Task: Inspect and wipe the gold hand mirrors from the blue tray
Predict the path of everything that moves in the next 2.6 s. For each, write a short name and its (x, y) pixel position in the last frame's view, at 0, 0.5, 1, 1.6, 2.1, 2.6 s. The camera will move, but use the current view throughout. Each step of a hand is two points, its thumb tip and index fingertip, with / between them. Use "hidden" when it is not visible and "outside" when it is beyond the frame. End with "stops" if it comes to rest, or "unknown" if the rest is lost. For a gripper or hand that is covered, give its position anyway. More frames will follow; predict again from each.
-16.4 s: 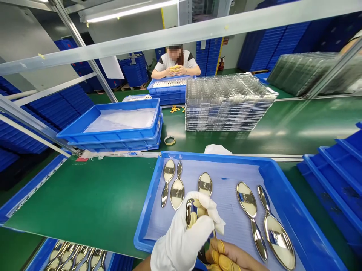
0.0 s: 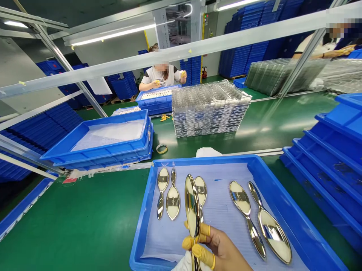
gold hand mirror: (194, 224) (194, 225) (200, 219) (198, 205) (198, 197) (197, 212)
right hand: (189, 244)/(184, 239) (192, 240)/(183, 230) (198, 212)/(191, 215) (197, 196)/(191, 201) (192, 194)/(193, 196) (189, 198)/(191, 206)

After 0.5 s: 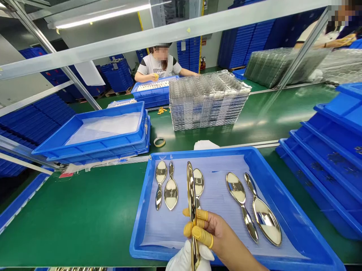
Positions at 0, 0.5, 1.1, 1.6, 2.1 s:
gold hand mirror: (192, 215) (198, 209) (197, 195) (196, 188) (195, 202)
right hand: (191, 229)/(181, 220) (197, 202)/(189, 205) (196, 187)/(190, 191) (190, 185)/(192, 187) (188, 189)/(190, 197)

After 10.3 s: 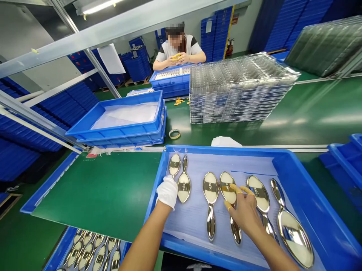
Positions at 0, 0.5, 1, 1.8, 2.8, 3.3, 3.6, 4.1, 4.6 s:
gold hand mirror: (231, 202) (241, 204) stops
gold hand mirror: (173, 175) (196, 204) (213, 220) (219, 206) (211, 212) (213, 208) (216, 206) (218, 200) (217, 198)
left hand: (169, 179)/(168, 180) (200, 206)/(206, 213) unknown
right hand: (229, 199)/(229, 191) (209, 209)/(200, 204) (214, 229)/(205, 243) (223, 208)/(210, 211) (218, 221)/(203, 222) (219, 221)/(202, 200) (218, 213)/(203, 206) (221, 205)/(207, 194) (221, 194)/(210, 186)

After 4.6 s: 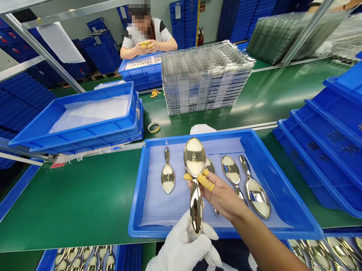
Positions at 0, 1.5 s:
gold hand mirror: (195, 178) (155, 166)
left hand: (213, 237)/(209, 228) (161, 175)/(157, 165)
right hand: (196, 174)/(188, 169) (199, 190)/(196, 190)

